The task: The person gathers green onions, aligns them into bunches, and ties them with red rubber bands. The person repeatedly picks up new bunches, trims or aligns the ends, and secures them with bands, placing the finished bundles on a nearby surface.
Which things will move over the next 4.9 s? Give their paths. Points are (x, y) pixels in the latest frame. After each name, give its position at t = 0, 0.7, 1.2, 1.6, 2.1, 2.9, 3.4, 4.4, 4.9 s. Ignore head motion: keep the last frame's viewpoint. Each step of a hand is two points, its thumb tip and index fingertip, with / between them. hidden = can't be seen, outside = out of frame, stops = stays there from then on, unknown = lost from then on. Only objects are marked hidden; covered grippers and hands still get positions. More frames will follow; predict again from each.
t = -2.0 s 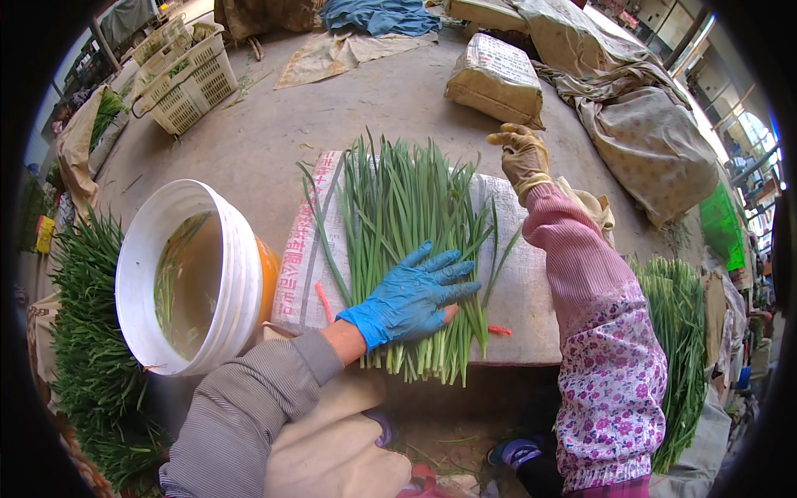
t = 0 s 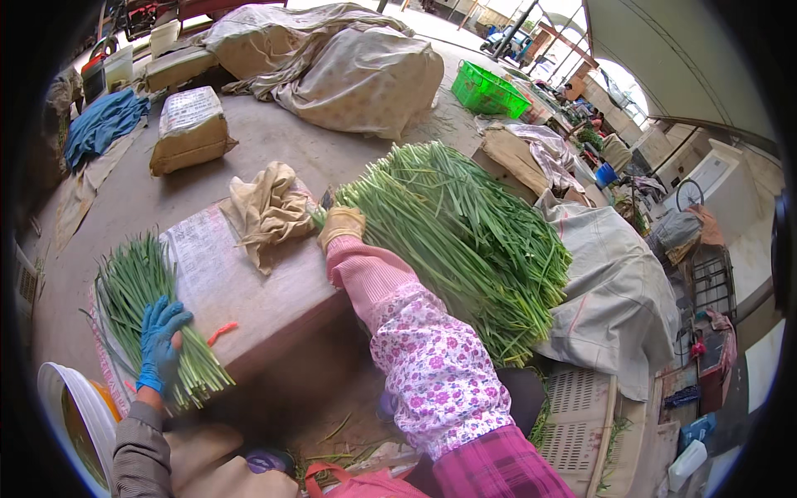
bunch of green onions: (380, 237) (397, 226) (453, 230) (336, 353) (256, 413) (281, 421) (279, 402) (262, 395) (281, 405)
left hand: (185, 330)/(185, 319) (175, 331)/(182, 314) (231, 317)/(191, 227) (345, 422)/(327, 375) (279, 448)/(289, 446) (265, 452)/(273, 430) (279, 456)/(272, 418) (263, 434)/(259, 430) (280, 448)/(292, 454)
right hand: (330, 235)/(338, 220) (412, 158)/(415, 152) (463, 151)/(485, 124) (322, 322)/(330, 296) (346, 359)/(329, 336) (361, 408)/(350, 385) (346, 410)/(332, 380) (375, 365)/(359, 348) (354, 376)/(349, 383)

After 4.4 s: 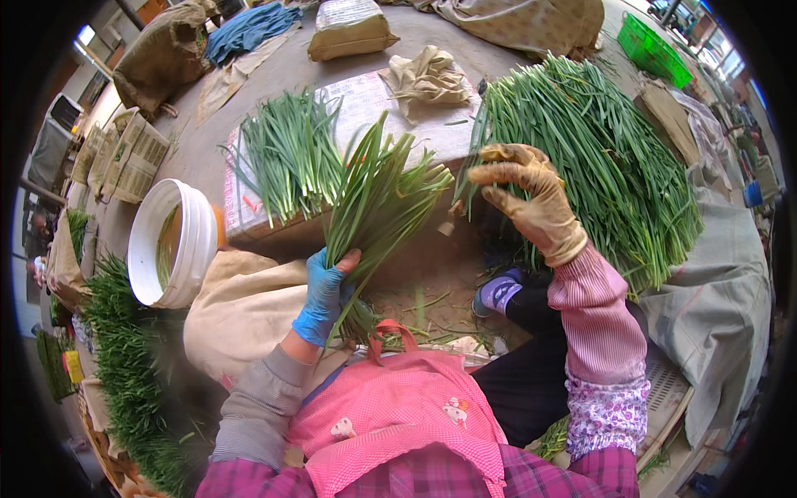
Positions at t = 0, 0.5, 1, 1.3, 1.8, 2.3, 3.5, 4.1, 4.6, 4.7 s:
bunch of green onions: (371, 214) (385, 223) (363, 210) (412, 234) (362, 236) (375, 232) (390, 251) (383, 248) (374, 237) (377, 238)
left hand: (355, 250)/(353, 249) (363, 262)/(373, 281) (388, 267)/(361, 229) (417, 306)/(379, 234) (381, 270)/(380, 275) (395, 274)/(389, 271) (385, 297)/(397, 277) (381, 288)/(381, 298) (384, 281)/(384, 259) (389, 280)/(386, 260)
right hand: (488, 199)/(478, 173) (465, 193)/(457, 188) (407, 273)/(417, 232) (411, 258)/(405, 239) (476, 187)/(482, 150) (443, 249)/(441, 226) (465, 216)/(457, 206) (441, 232)/(438, 224) (505, 182)/(503, 168) (496, 195)/(496, 176)

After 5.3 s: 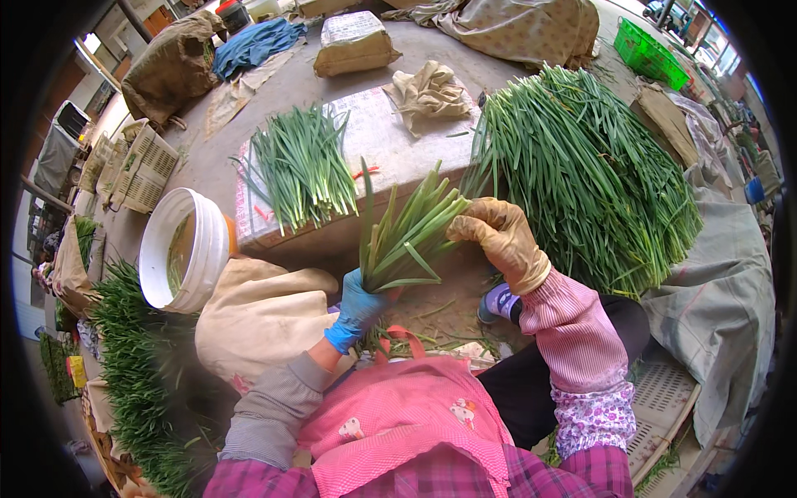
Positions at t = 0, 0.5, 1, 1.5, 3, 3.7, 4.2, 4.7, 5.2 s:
bunch of green onions: (396, 247) (366, 239) (367, 236) (347, 232) (464, 281) (458, 292) (479, 255) (450, 228) (361, 240)
left hand: (404, 284)/(399, 271) (380, 281)/(382, 263) (374, 274)/(389, 264) (355, 277)/(366, 280) (388, 274)/(386, 265) (423, 285)/(422, 267) (390, 316)/(380, 313) (495, 267)/(523, 264) (394, 330)/(401, 294)
right hand: (460, 229)/(454, 230) (480, 211)/(477, 193) (458, 234)/(454, 226) (471, 283)/(448, 244) (439, 225)/(438, 197) (438, 228)/(438, 218) (507, 184)/(505, 170) (540, 209)/(545, 200) (428, 351)/(434, 329)

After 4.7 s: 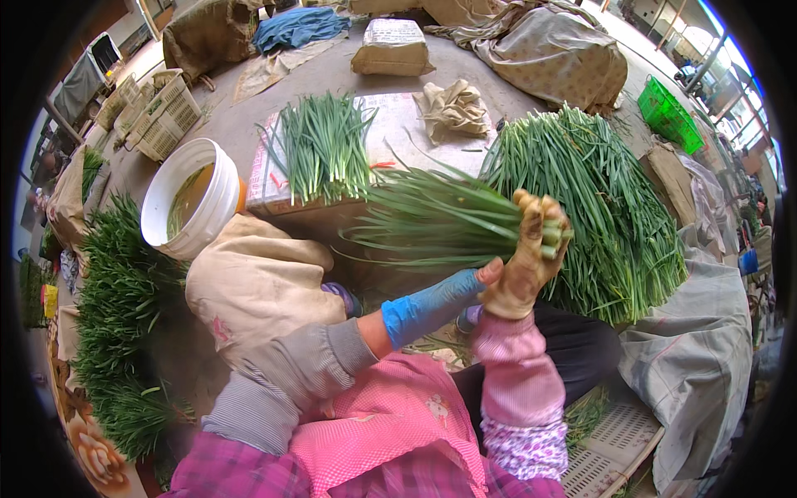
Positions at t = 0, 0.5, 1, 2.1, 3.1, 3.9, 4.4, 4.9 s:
bunch of green onions: (455, 218) (369, 218) (329, 251) (394, 271) (287, 323) (284, 330) (283, 343) (285, 342)
left hand: (488, 257)/(512, 266) (383, 306)/(394, 277) (322, 332)/(330, 322) (336, 346)/(311, 284) (262, 399)/(278, 384) (260, 409)/(274, 394) (264, 424)/(276, 407) (267, 423)/(279, 409)
right hand: (535, 215)/(540, 209) (413, 327)/(423, 305) (423, 262)/(425, 261) (331, 315)/(327, 314) (416, 257)/(417, 242) (344, 281)/(342, 270) (359, 265)/(356, 258) (326, 291)/(309, 275)

